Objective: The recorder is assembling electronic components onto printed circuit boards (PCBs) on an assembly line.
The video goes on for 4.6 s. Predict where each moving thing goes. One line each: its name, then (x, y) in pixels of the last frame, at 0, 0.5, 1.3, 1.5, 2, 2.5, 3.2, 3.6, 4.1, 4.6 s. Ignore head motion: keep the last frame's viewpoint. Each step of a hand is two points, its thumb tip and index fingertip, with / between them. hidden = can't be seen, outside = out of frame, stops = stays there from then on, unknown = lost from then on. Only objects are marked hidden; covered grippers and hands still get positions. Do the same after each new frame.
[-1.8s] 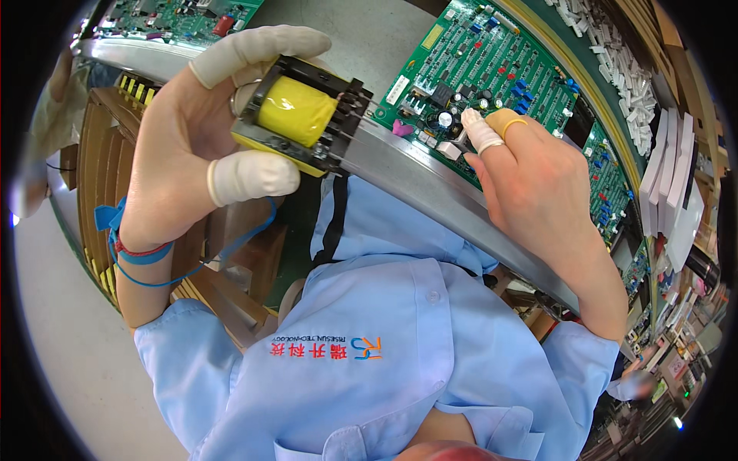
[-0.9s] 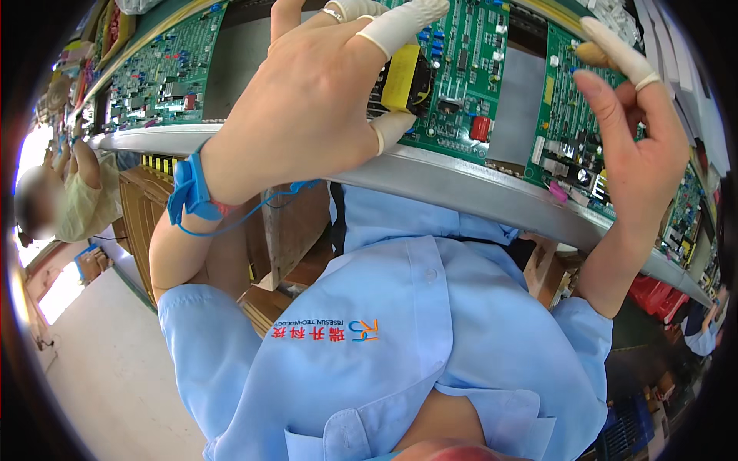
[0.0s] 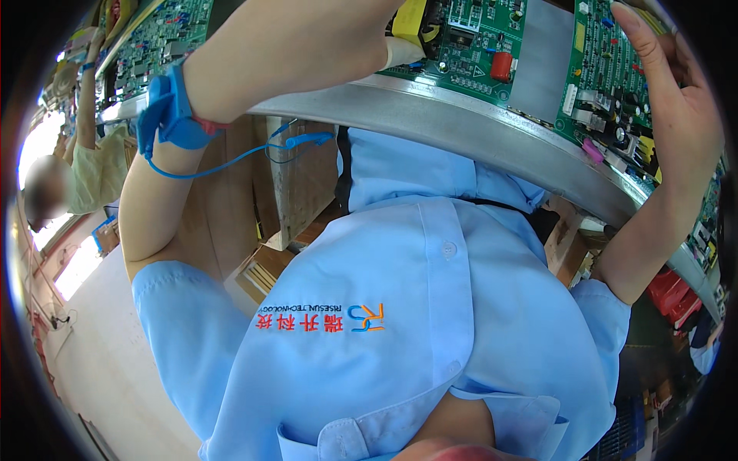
yellow and black transformer: (413, 21) (418, 38) (456, 37) (511, 55) (650, 151) (685, 203) (707, 254) hidden hidden hidden
green circuit board: (455, 23) (455, 23) (455, 23) (490, 16) (620, 86) (675, 149) (717, 218) hidden hidden hidden
green circuit board: (171, 35) (171, 35) (171, 35) (171, 35) (171, 35) (171, 35) (224, 18) (230, 24) outside (513, 23)
green circuit board: (121, 63) (121, 63) (121, 63) (121, 63) (121, 63) (121, 63) (135, 62) (147, 52) (254, 4) outside
left hand: (382, 41)/outside (373, 31)/outside outside outside (594, 68)/outside (598, 102)/(594, 17) (160, 33)/(160, 19) (162, 35)/(161, 20) (251, 4)/outside unknown
right hand: (613, 33)/outside (614, 21)/outside (398, 184)/(376, 142) (377, 160)/(352, 117) (503, 147)/(504, 95) (617, 180)/(610, 147) (687, 223)/(686, 216) (693, 113)/(693, 95) unknown

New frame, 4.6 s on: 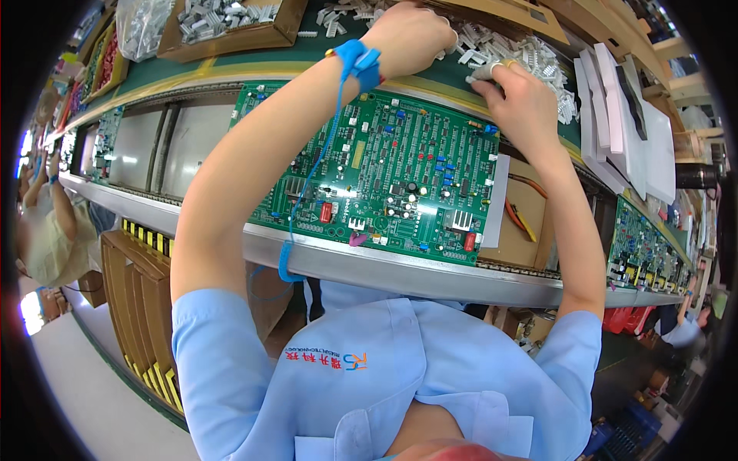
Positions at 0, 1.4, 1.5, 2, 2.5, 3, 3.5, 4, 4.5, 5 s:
white plastic connector: hidden (363, 197) (365, 202) (377, 214) (378, 217) (386, 222) stops
white plastic connector: hidden hidden hidden hidden hidden hidden hidden hidden (203, 179) (219, 187)
left hand: (434, 51)/(438, 44) (351, 209)/(352, 185) (354, 211)/(351, 189) (367, 220)/(352, 229) (370, 224)/(355, 226) (370, 27)/(349, 21) (345, 30)/(328, 28) (186, 145)/(188, 144) (210, 179)/(208, 176) (223, 185)/(211, 188)
right hand: (479, 83)/(484, 81) (470, 64)/(476, 62) (467, 68)/(474, 65) (471, 60)/(467, 58) (480, 69)/(473, 67) (466, 58)/(470, 49) (407, 57)/(408, 49) (287, 78)/(295, 73) (286, 85)/(292, 69) (413, 86)/(408, 70)

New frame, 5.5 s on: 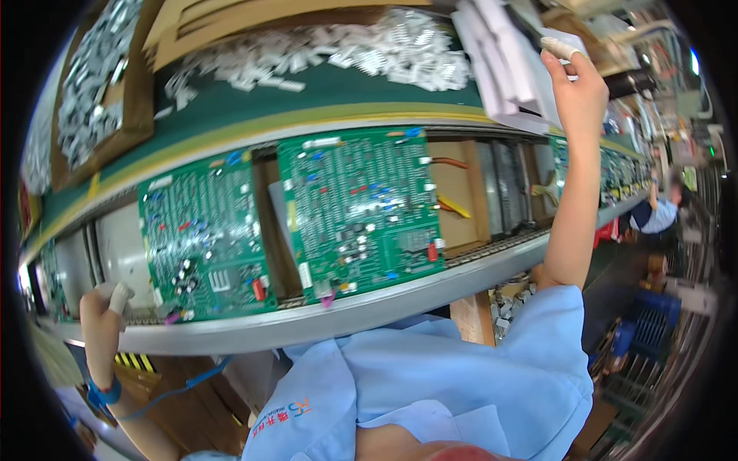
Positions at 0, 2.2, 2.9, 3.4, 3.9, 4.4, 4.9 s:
black box relay: hidden hidden (416, 179) (434, 193) (347, 219) (262, 248) (198, 270)
small aluminium heat sink: hidden hidden (326, 252) (340, 253) (340, 256) (339, 259) hidden
left hand: (120, 285)/(123, 295) (165, 186)/(143, 150) (310, 260)/(321, 242) (316, 267)/(334, 246) (304, 265)/(325, 238) (97, 115)/(108, 98) (121, 96)/(118, 83)
right hand: (545, 52)/(546, 41) (364, 254)/(346, 237) (404, 191)/(396, 166) (414, 202)/(416, 175) (422, 201)/(413, 180) (408, 194)/(397, 167) (215, 268)/(187, 262)

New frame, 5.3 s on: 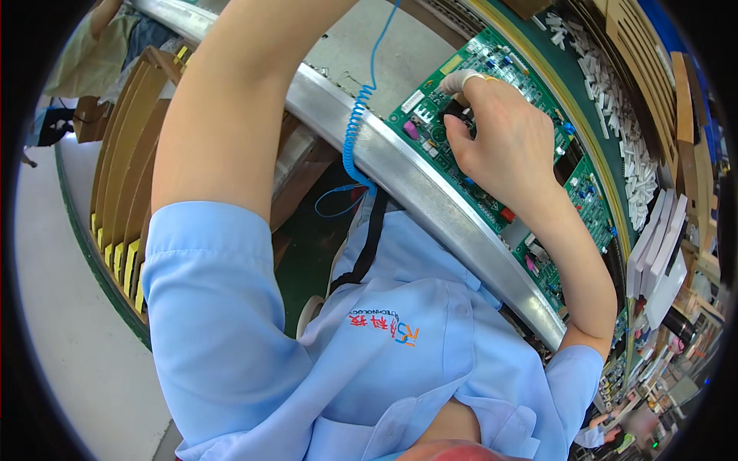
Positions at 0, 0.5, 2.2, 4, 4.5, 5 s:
black box relay: (454, 111) (455, 113) hidden hidden hidden (471, 141)
white ceramic resistor: hidden hidden hidden (649, 46) hidden (668, 126)
left hand: outside outside (411, 99)/(416, 97) (646, 40)/(650, 38) unknown
right hand: (462, 117)/(458, 96) (463, 119)/(461, 101) (691, 194)/(691, 178) unknown

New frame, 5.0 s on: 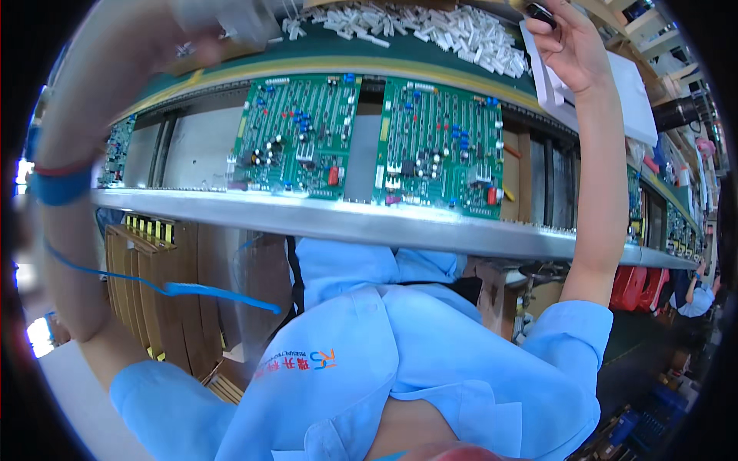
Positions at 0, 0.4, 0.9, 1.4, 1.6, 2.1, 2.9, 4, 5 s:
black cylindrical capacitor: (537, 13) (492, 103) (451, 185) (437, 185) (431, 183) hidden hidden hidden hidden
black cylindrical capacitor: hidden (511, 115) hidden hidden hidden hidden (535, 211) (516, 218) (277, 163)
white ceramic resistor: outside (365, 129) (367, 133) (363, 138) (364, 144) (373, 160) hidden hidden hidden
right hand: outside (488, 125)/(483, 105) (460, 194)/(445, 172) (452, 188)/(438, 175) (460, 196)/(436, 183) (460, 192)/(436, 177) (515, 202)/(526, 195) (495, 215)/(513, 204) (303, 162)/(299, 143)

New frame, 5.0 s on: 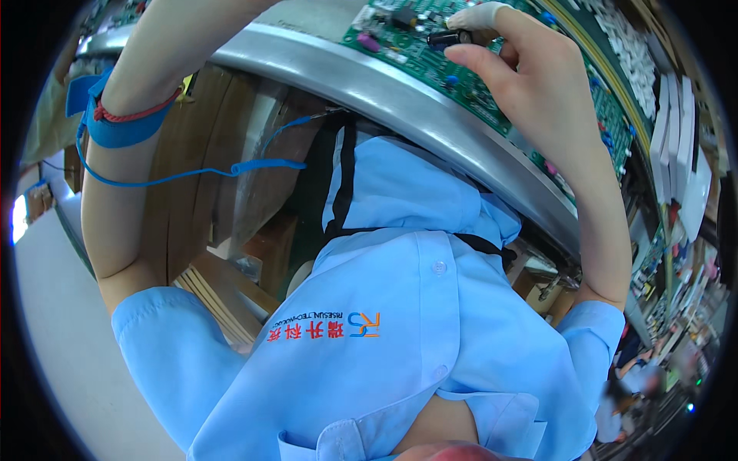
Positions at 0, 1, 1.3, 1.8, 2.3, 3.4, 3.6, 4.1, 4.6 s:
black cylindrical capacitor: (449, 38) (387, 30) stops
white ceramic resistor: hidden (388, 16) (434, 50) hidden hidden hidden (423, 69) stops
left hand: outside (379, 15)/outside (419, 51)/(473, 31) (416, 47)/(457, 21) (365, 42)/(400, 26) (512, 79)/(553, 72) (305, 46)/(342, 11) (119, 237)/(115, 240) (115, 233)/(111, 230)
right hand: (465, 56)/(466, 31) (457, 46)/(479, 17) (526, 118)/(528, 86) (550, 140)/(551, 114) (624, 193)/(631, 173) (565, 220)/(577, 214) (581, 165)/(590, 157) (661, 304)/(670, 286) (631, 212)/(638, 181)

